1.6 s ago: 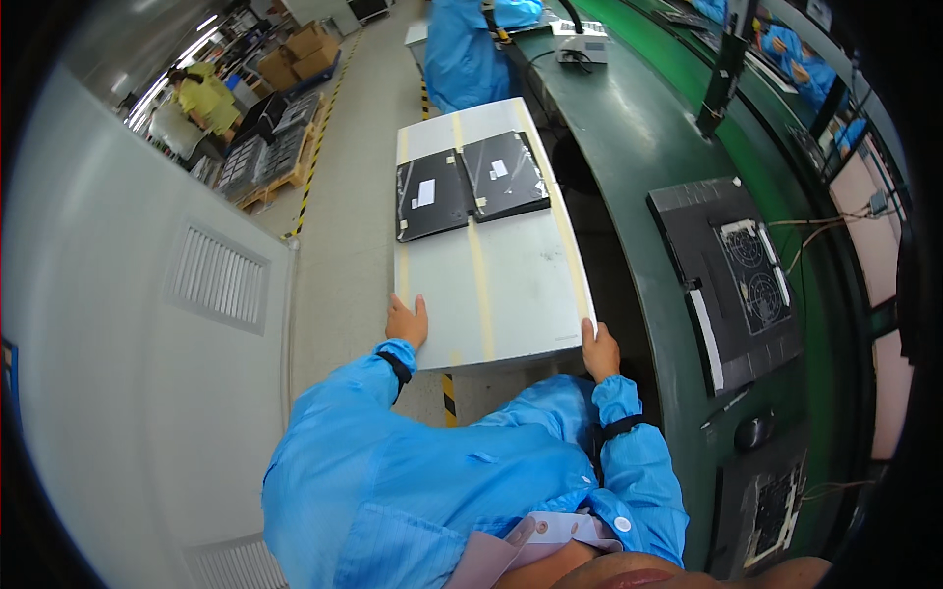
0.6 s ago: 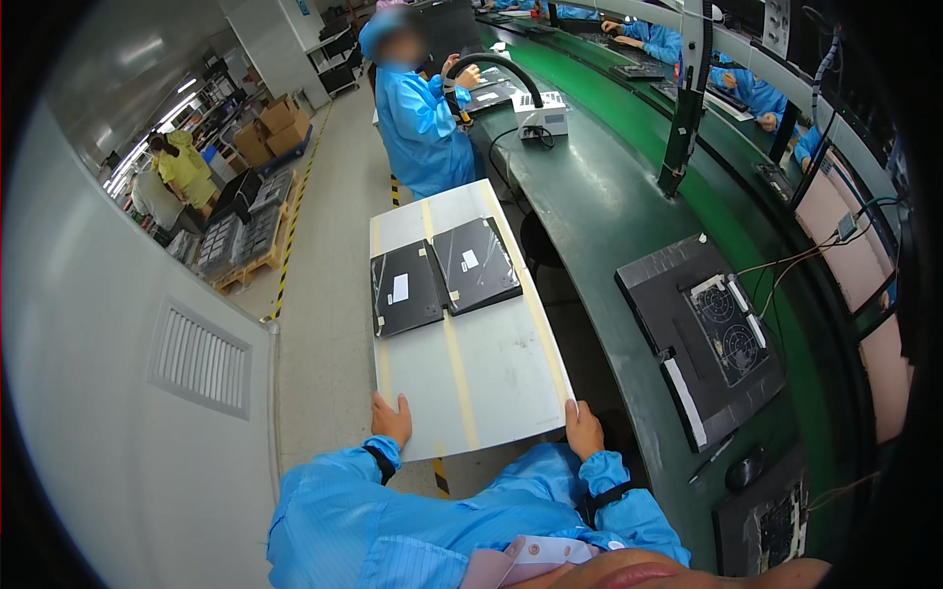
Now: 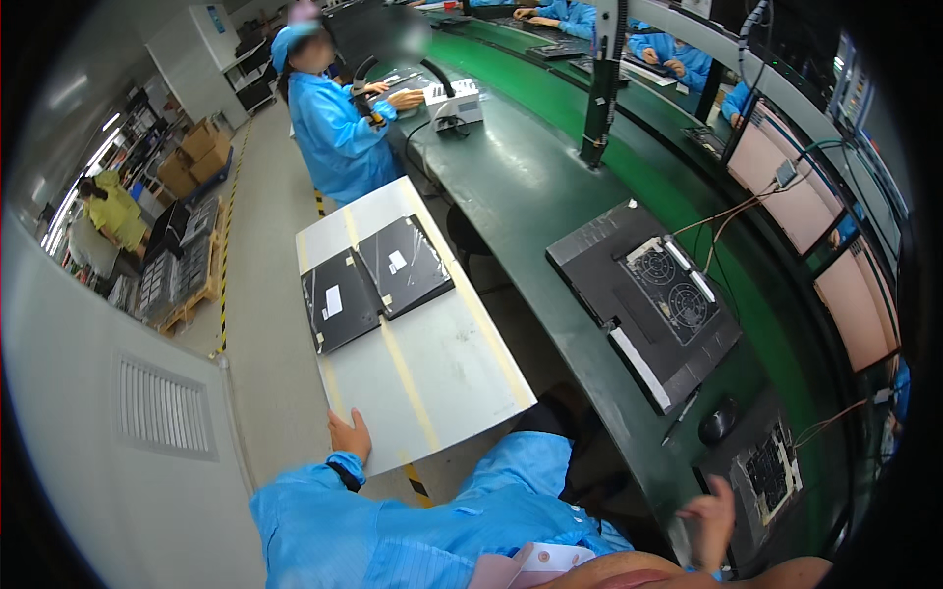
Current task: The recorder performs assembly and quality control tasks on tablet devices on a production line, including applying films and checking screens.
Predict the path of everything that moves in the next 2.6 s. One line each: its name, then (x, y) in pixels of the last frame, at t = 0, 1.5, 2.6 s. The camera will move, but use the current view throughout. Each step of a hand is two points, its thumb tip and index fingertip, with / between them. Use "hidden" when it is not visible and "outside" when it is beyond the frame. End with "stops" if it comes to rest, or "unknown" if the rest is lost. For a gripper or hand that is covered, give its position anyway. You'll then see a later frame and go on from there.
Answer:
left hand: (354, 411)/(327, 409) (818, 512)/(845, 245) unknown
right hand: (707, 504)/(714, 478) (680, 539)/(685, 536) unknown

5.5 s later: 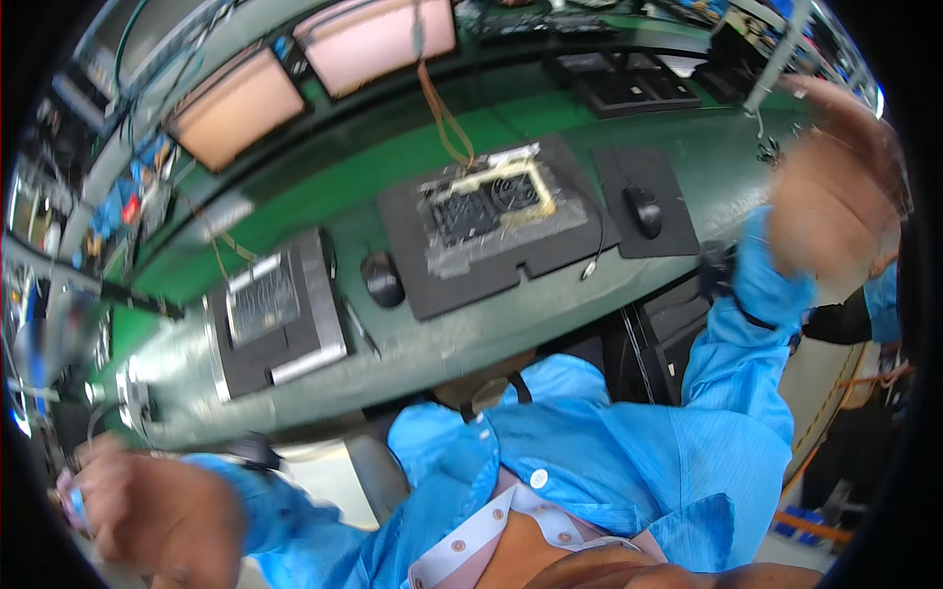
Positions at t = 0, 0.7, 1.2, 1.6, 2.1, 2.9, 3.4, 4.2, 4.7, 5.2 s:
black two-compartment tray: (625, 81) (622, 77) (665, 86) (718, 170) (719, 179) stops
black tablet with screen film: (659, 81) (656, 76) (681, 106) (700, 132) (706, 144) (732, 120) (429, 352) (267, 476) (250, 452) (303, 464)
black tablet with screen film: (597, 80) (594, 72) (671, 127) (740, 197) (738, 224) (730, 240) stops
black cable with dark plug: hidden hidden hidden hidden hidden hidden hidden (366, 239) (279, 407) (296, 411)
left hand: outside/(109, 518) (431, 349)/(429, 351) (440, 341)/(436, 343) (421, 346)/(420, 349) (426, 340)/(426, 344) (435, 344)/(430, 340) (396, 412)/(444, 355) (305, 487)/(290, 465) (274, 468)/(264, 449) (316, 502)/(309, 482)
right hand: (713, 109)/(705, 81) (580, 107)/(592, 88) (694, 112)/(684, 100) (781, 244)/(776, 231) (730, 154)/(723, 159) (758, 127)/(755, 124) (485, 296)/(464, 274) (372, 235)/(361, 235) (293, 410)/(279, 398) (310, 402)/(287, 404)

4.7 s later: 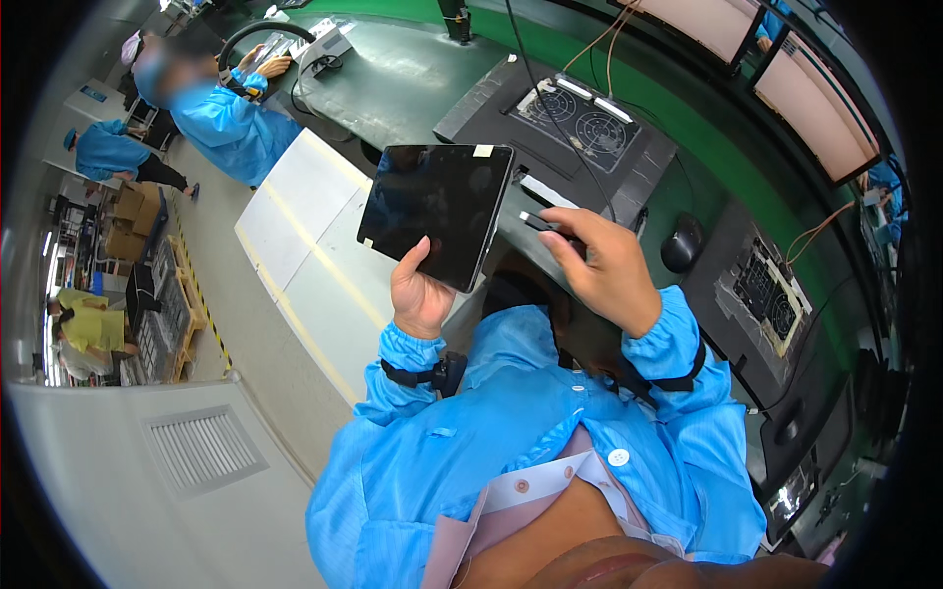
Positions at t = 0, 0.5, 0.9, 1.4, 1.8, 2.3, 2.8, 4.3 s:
black tablet with screen film: (436, 212) (482, 282) (500, 298) (507, 296) (525, 311) (556, 235) (587, 140) (589, 133)
black cable with dark plug: (539, 224) (576, 255) (561, 276) (563, 275) (606, 244) (647, 213) (640, 175) hidden
left hand: (424, 243)/(436, 220) (431, 315)/(434, 286) (445, 332)/(449, 308) (452, 330)/(452, 312) (481, 330)/(477, 317) (498, 189)/(490, 158) (542, 170)/(527, 103) (638, 313)/(637, 312)
right hand: (551, 242)/(550, 218) (593, 265)/(585, 244) (596, 284)/(575, 271) (597, 281)/(573, 270) (598, 294)/(586, 286) (621, 254)/(608, 236) (622, 171)/(616, 168) (790, 454)/(801, 456)

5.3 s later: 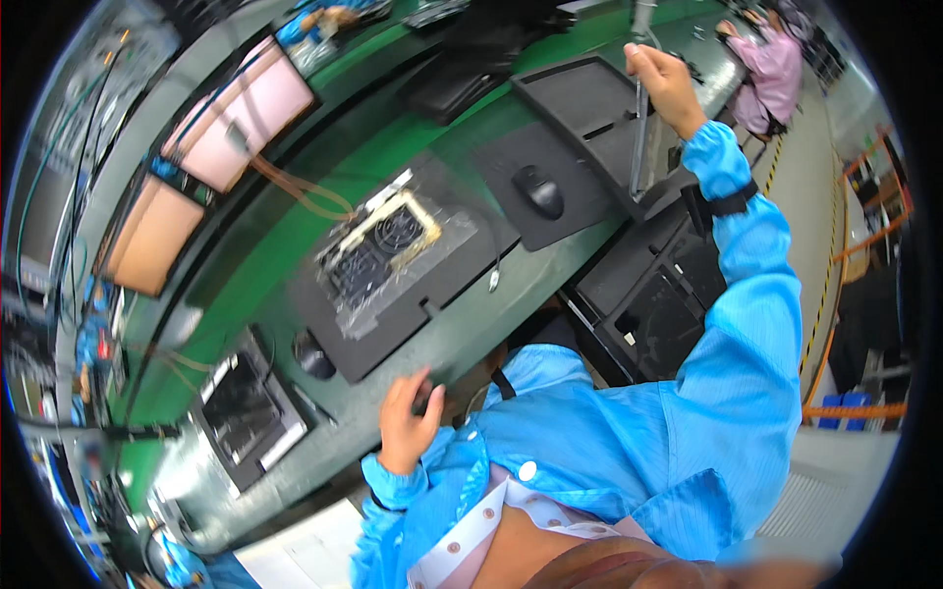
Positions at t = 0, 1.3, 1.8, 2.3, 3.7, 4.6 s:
black tablet with screen film: (642, 121) (287, 427) (292, 424) (300, 416) stops
black cable with white plug: (494, 280) (508, 261) (505, 276) (505, 276) (512, 270) (345, 367)
left hand: (438, 391)/(429, 370) (320, 459)/(301, 438) (323, 462)/(303, 438) (329, 454)/(311, 432) (323, 451)/(310, 421) (327, 444)/(317, 419)
right hand: (628, 49)/(633, 70) (499, 265)/(530, 262) (540, 184)/(542, 152) unknown

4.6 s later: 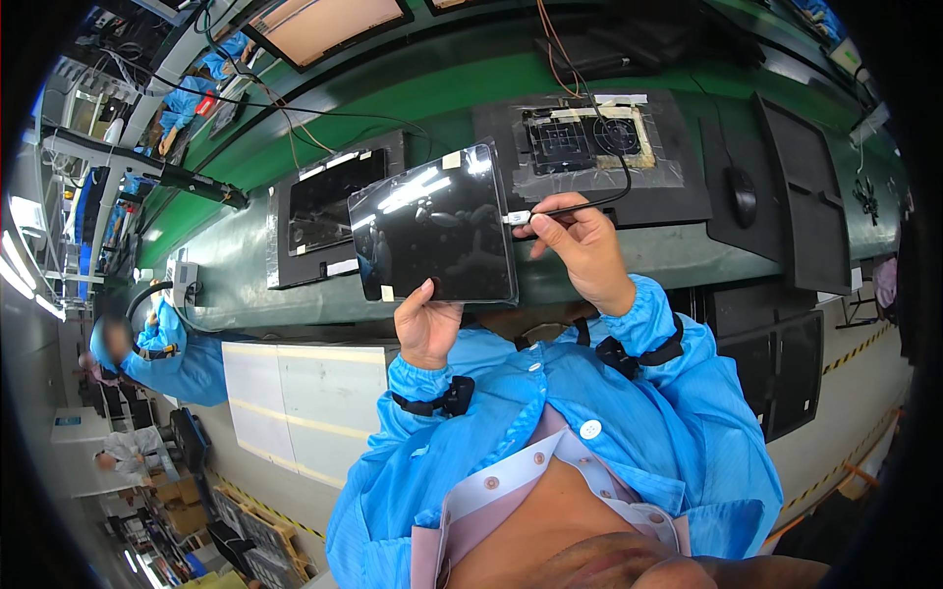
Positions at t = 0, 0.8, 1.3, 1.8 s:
black tablet with screen film: (433, 230) (565, 181) (604, 151) (605, 139)
black cable with white plug: (517, 218) (668, 171) (687, 147) (681, 133)
left hand: (425, 284)/(431, 254) (562, 313)/(573, 299) (568, 216)/(537, 145) (568, 191)/(545, 144)
right hand: (537, 222)/(531, 207) (655, 185)/(635, 177) (668, 155)/(659, 163) (663, 179)/(666, 157)

